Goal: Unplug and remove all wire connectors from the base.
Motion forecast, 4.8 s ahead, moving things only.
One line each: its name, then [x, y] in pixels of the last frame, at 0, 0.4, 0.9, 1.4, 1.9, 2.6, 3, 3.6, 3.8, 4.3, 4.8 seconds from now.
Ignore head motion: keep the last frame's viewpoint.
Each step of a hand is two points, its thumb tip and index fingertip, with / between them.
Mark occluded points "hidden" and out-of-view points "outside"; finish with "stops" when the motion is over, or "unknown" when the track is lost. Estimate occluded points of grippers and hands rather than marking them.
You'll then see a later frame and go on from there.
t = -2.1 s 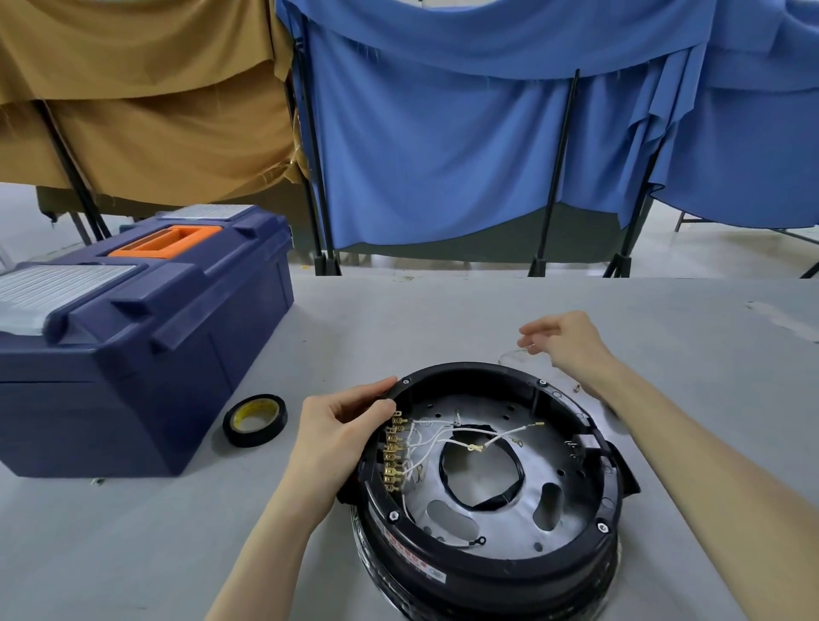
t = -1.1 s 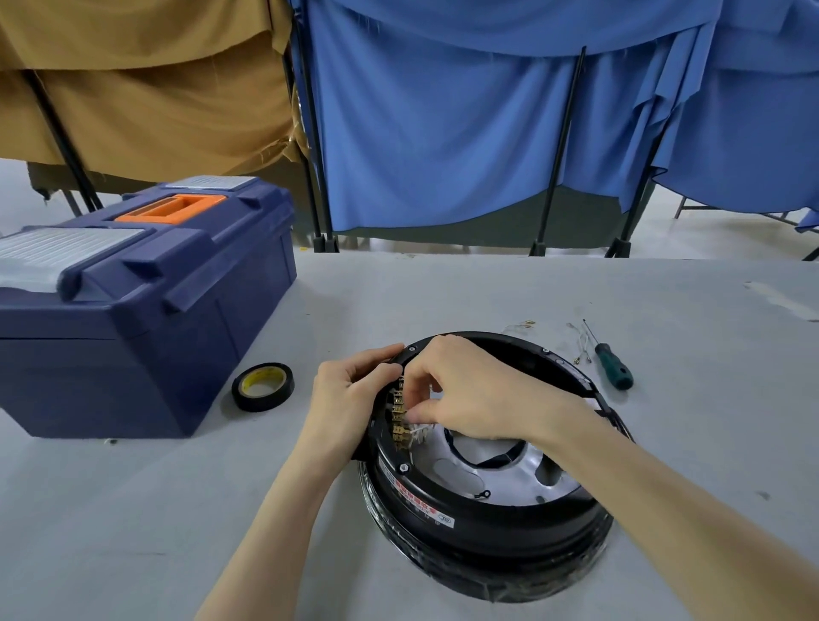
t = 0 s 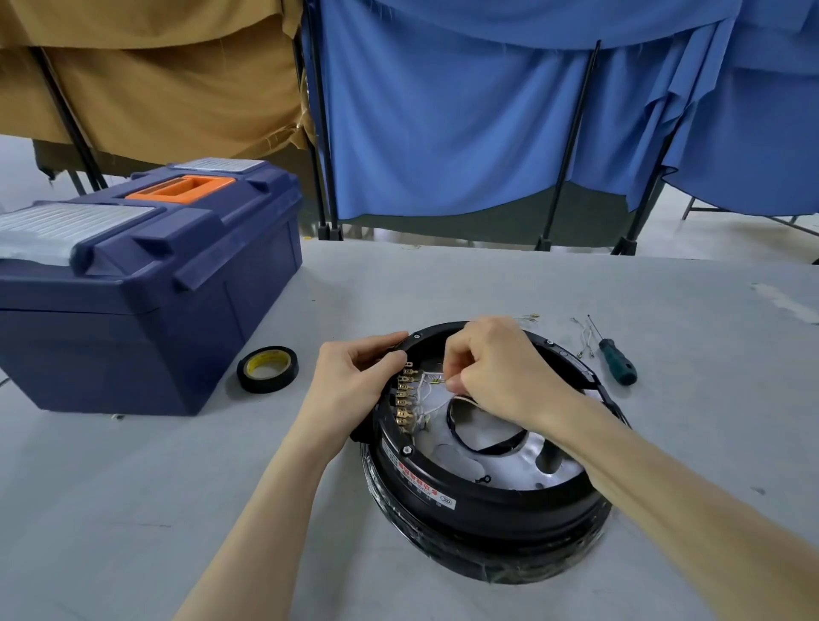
short white wire with brass terminals: [442, 380] [481, 282] [530, 316] [524, 317] [515, 318] [515, 318] [515, 318] hidden hidden hidden hidden
white wire with brass connectors: [421, 415] [421, 415] [421, 415] [421, 415] [419, 418] [413, 414] [417, 413] [444, 355] [538, 304] [526, 311] [516, 316]
right hand: [455, 382]/[449, 388] [474, 281]/[480, 293] [542, 312]/[531, 309] [462, 300]/[462, 300] [401, 426]/[409, 416] [420, 408]/[422, 410] [428, 405]/[426, 412] [436, 362]/[450, 370] [516, 253]/[520, 264] [533, 308]/[525, 300] [535, 287]/[531, 289]

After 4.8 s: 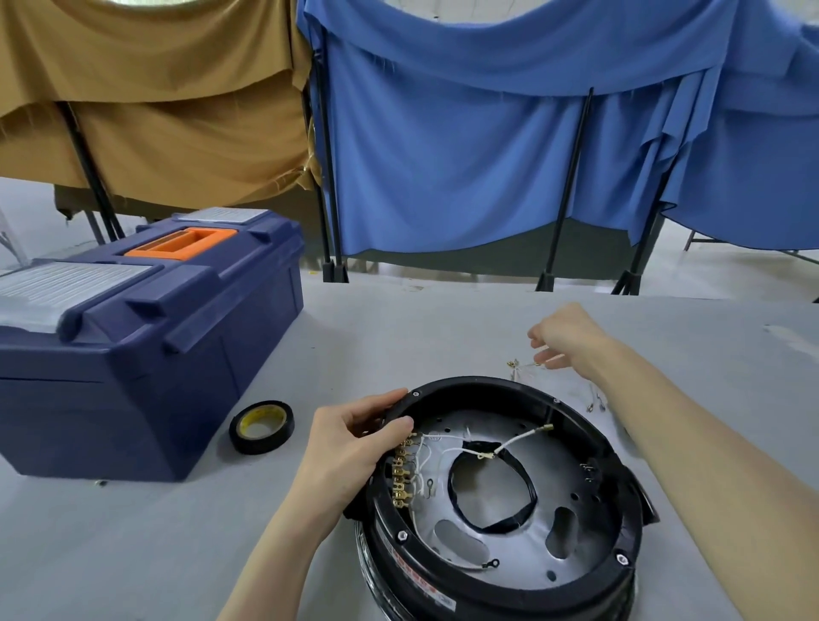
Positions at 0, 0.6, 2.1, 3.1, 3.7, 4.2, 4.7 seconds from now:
left hand: [410, 424]/[411, 395] [398, 409]/[411, 392] stops
right hand: [540, 336]/[536, 337] [412, 435]/[408, 433] [416, 443]/[420, 452] [400, 448]/[407, 452] [398, 453]/[411, 461] [402, 451]/[417, 450] [415, 451]/[411, 437]

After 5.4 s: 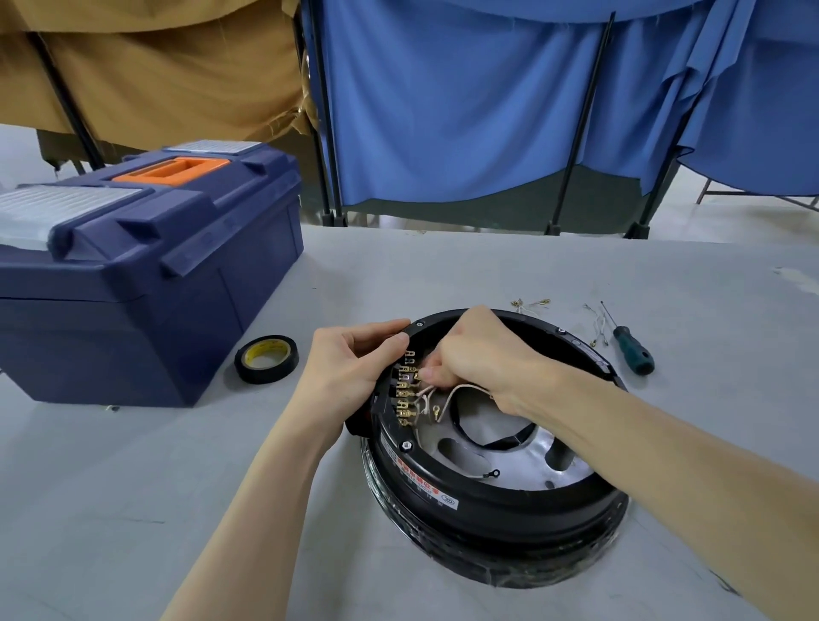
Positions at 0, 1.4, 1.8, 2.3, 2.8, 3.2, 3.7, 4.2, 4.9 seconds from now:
white wire with ring terminal: [426, 392] [421, 405] [426, 406] [427, 408] [421, 408] [428, 404] [483, 299] [601, 230] [528, 298]
right hand: [432, 376]/[426, 376] [418, 385]/[430, 380] [415, 393]/[430, 390] [403, 425]/[403, 417] [406, 418]/[415, 420] [421, 426]/[431, 423] [462, 314]/[489, 322] [568, 161]/[557, 182] [534, 261]/[532, 248]

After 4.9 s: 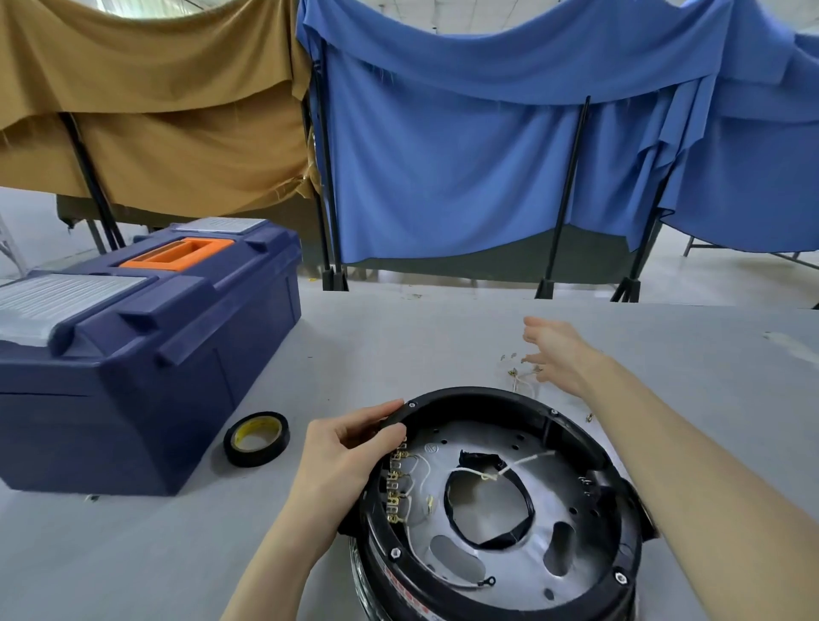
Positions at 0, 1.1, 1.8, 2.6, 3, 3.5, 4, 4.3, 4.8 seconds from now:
bunch of long white wires: [485, 474] [446, 471] [445, 468] [445, 466] [451, 462] [446, 474] [448, 470] [446, 467] [441, 473]
right hand: [526, 335]/[524, 320] [420, 453]/[413, 458] [430, 444]/[408, 447] [426, 441]/[417, 446] [421, 456]/[406, 460] [422, 439]/[414, 454] [427, 450]/[411, 460] [424, 447]/[407, 455] [427, 442]/[420, 448]

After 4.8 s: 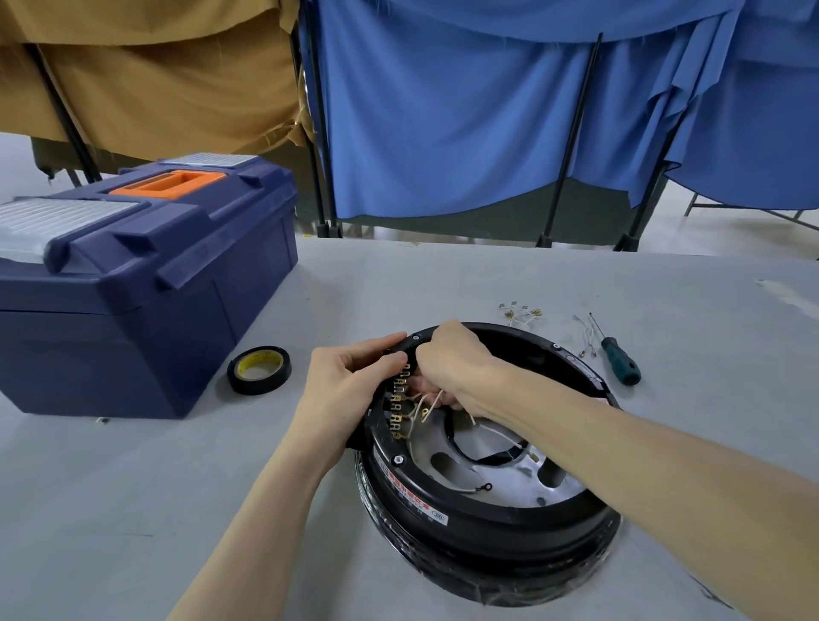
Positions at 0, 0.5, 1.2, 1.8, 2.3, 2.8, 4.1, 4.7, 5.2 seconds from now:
bunch of long white wires: [440, 398] [454, 403] [460, 408] [457, 403] [460, 418] [440, 424] [458, 433] [457, 442] [464, 443]
right hand: [427, 371]/[420, 375] [439, 378]/[428, 384] [437, 383]/[423, 392] [435, 368]/[425, 366] [423, 397]/[427, 398] [425, 377]/[430, 377] [415, 414]/[413, 416] [423, 409]/[429, 415] [400, 446]/[403, 425]

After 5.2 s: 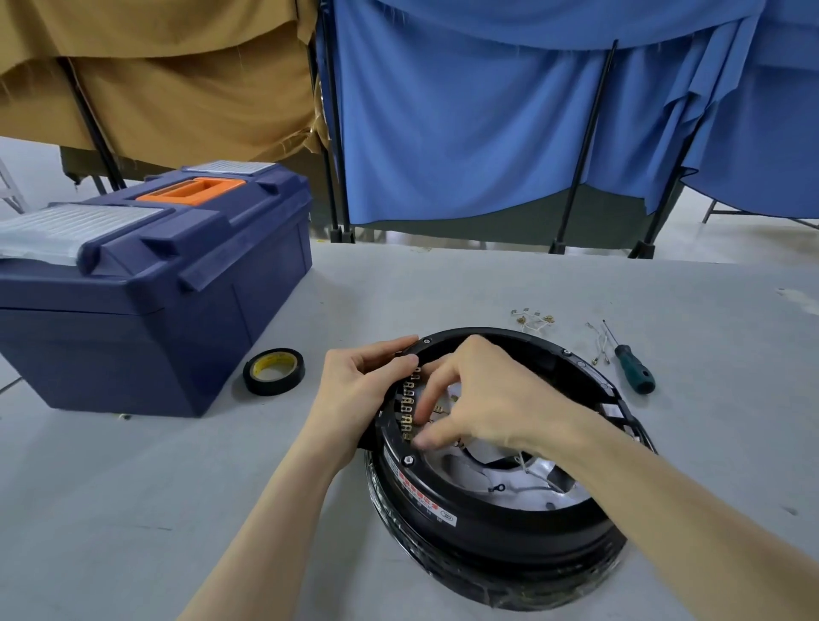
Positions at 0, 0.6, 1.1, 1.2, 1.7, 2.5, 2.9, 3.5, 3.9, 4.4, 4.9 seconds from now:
bunch of long white wires: [473, 447] [481, 472] [469, 428] [494, 401] [527, 339] [528, 366] [516, 359] [517, 358] [514, 350] [498, 309] [517, 259]
left hand: [414, 361]/[421, 341] [416, 359]/[419, 340] [416, 362]/[421, 343] [417, 362]/[422, 343] [419, 358]/[424, 336] [578, 456]/[559, 446] [545, 423]/[542, 439] [542, 443]/[538, 435] [525, 424]/[542, 418] [480, 349]/[490, 325] [435, 334]/[441, 314]
right hand: [410, 449]/[413, 428] [440, 418]/[435, 427] [418, 366]/[437, 377] [431, 328]/[446, 337] [529, 239]/[515, 257] [506, 288]/[501, 305] [512, 287]/[504, 302] [508, 289]/[499, 304] [520, 286]/[509, 299] [522, 277]/[510, 288] [563, 267]/[561, 256]

